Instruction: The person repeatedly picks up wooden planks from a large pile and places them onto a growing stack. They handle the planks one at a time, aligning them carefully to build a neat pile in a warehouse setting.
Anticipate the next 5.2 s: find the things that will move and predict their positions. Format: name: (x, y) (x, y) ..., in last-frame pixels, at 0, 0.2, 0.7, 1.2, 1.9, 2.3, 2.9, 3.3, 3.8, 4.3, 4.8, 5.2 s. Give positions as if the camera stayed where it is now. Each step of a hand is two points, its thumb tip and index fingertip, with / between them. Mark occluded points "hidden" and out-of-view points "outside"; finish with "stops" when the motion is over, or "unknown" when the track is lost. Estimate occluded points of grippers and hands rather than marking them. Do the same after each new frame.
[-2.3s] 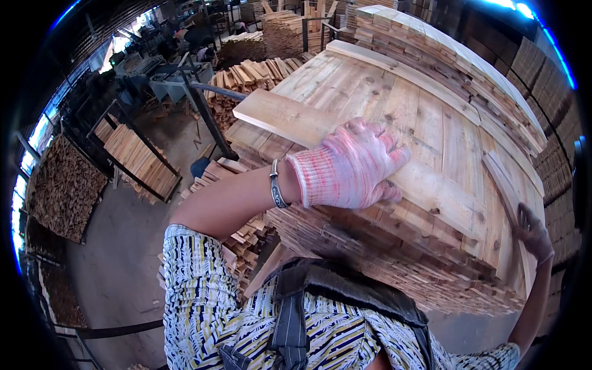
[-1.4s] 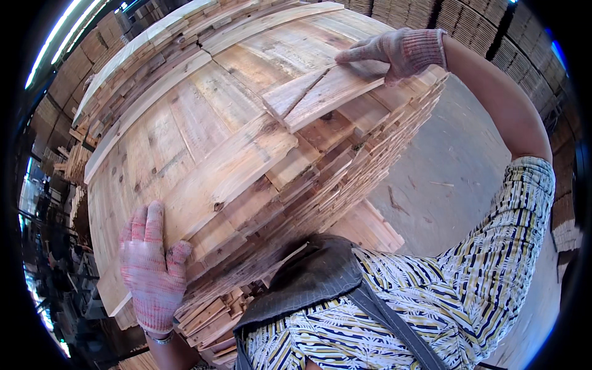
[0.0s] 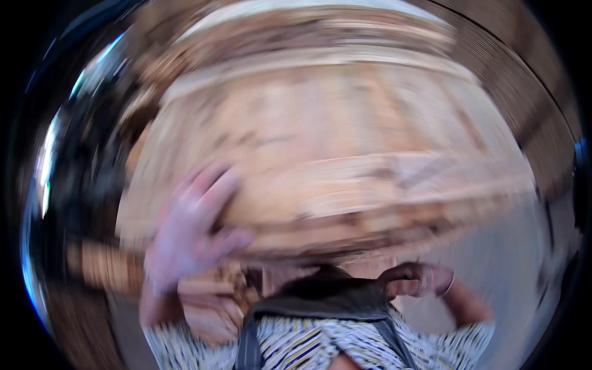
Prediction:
large bundle of wooden planks: hidden hidden (202, 285) (202, 285) (202, 285) (203, 281) (203, 281) (203, 289) (205, 298) (218, 301) (222, 305) (189, 317)
left hand: (255, 239)/(233, 176) (257, 296)/(228, 217) (230, 316)/(241, 306) (236, 333)/(244, 329) (208, 299)/(218, 301) (214, 283)/(219, 295) (214, 288)/(219, 297) (210, 303)/(214, 303) (199, 311)/(204, 311) (222, 322)/(232, 325) (232, 322)/(239, 321) (185, 335)/(198, 335)
right hand: (388, 294)/(375, 293) (365, 251)/(365, 258) (304, 280)/(316, 281) (235, 289)/(240, 296) (243, 263)/(238, 256) (232, 263)/(239, 259) (222, 261)/(234, 260) (218, 279)/(231, 280) (207, 282)/(214, 285) (229, 292)/(237, 300) (237, 290)/(245, 298) (191, 297)/(198, 309)

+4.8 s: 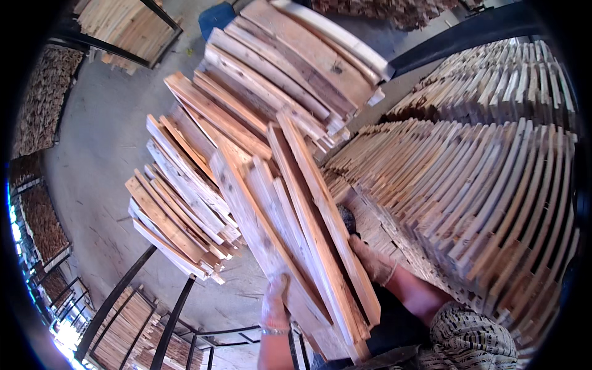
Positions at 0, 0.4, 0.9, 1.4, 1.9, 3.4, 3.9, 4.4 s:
large bundle of wooden planks: (291, 236) (235, 316) hidden hidden hidden hidden hidden hidden
left hand: (283, 277)/(285, 271) outside/(226, 341) unknown
right hand: (352, 239)/(331, 242) (346, 313)/(300, 309) unknown

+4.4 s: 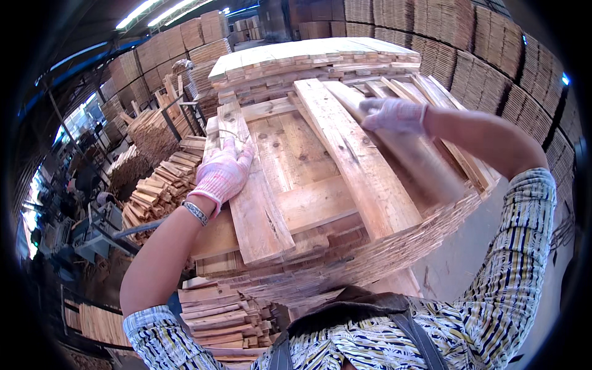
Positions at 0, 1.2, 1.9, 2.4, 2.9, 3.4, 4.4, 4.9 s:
pinkish wooden plank: (248, 180) (218, 205) (216, 191) (213, 190) (192, 189) (197, 189) (191, 195) (201, 186)
orange-tinted wooden plank: (407, 148) (250, 202) (266, 190) stops
knotty wooden plank: hidden hidden (394, 124) (409, 139) (368, 156) (372, 151) stops
pale plank with round end knot: hidden hidden hidden hidden hidden hidden (419, 126) (411, 147)
left hand: (250, 149)/(226, 138) (210, 150)/(213, 148) (209, 164)/(207, 155) (209, 159)/(196, 161) (197, 163)/(197, 169) (201, 157)/(188, 148) (203, 159)/(189, 158) (205, 157)/(194, 160)
right hand: (367, 126)/(360, 112) (216, 167)/(237, 138) (360, 120)/(344, 97) (357, 120)/(359, 114) (327, 128)/(342, 120) (399, 125)/(394, 100) (388, 113)/(386, 102) (389, 116)/(389, 105)

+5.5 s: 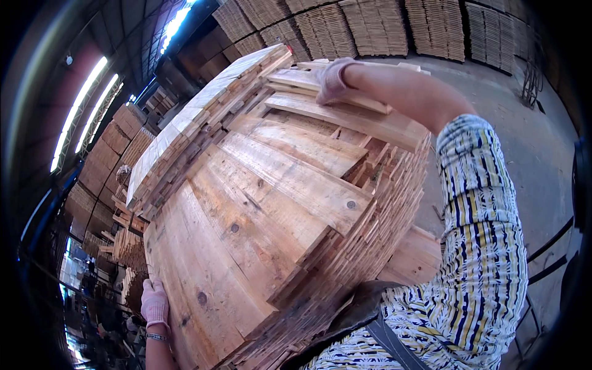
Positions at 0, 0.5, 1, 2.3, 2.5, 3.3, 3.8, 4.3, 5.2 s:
left hand: (156, 279)/(151, 283) (156, 280)/(154, 285) (158, 283)/(153, 284) (154, 306)/(154, 310) (158, 305)/(160, 302) (151, 292)/(147, 296) (154, 284)/(151, 291) (154, 287)/(152, 287) (304, 302)/(263, 295)
right hand: (316, 105)/(315, 78) (342, 90)/(332, 70) (342, 84)/(334, 69) (347, 86)/(341, 70) (363, 71)/(360, 61) (419, 100)/(414, 78) (369, 111)/(382, 90) (340, 225)/(350, 163) (291, 260)/(275, 220)

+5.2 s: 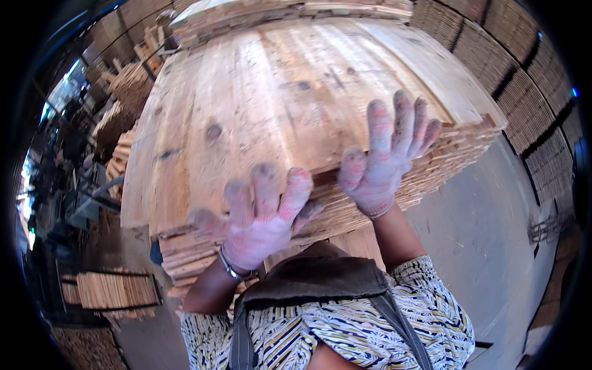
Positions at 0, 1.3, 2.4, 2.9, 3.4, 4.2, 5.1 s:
left hand: (312, 205)/(297, 166) (216, 183)/(169, 151) (154, 115)/(144, 115) (149, 120)/(140, 126) (147, 127)/(140, 126) (150, 115)/(135, 127) (115, 205)/(126, 201)
right hand: (354, 148)/(376, 101) (338, 145)/(354, 97) (402, 61)/(402, 52) (374, 25)/(376, 25) (372, 19)/(376, 20) (440, 56)/(447, 58) (77, 268)/(70, 234)

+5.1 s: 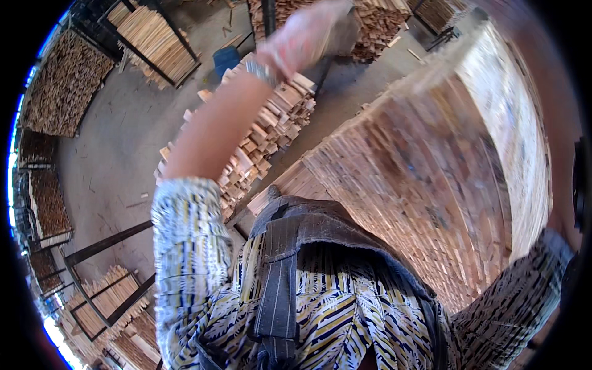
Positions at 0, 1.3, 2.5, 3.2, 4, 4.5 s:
small bundle of wooden planks: hidden (228, 145) (237, 146) (239, 148) (242, 149) (267, 182)
left hand: (348, 5)/(362, 19) (237, 172)/(238, 175) (246, 172)/(246, 178) (257, 166)/(236, 174) (250, 169)/(251, 172) (269, 195)/(273, 203)
right hand: outside (230, 142)/(235, 121) (238, 161)/(243, 141) (247, 154)/(256, 133) (254, 155)/(259, 149) (278, 185)/(282, 181)

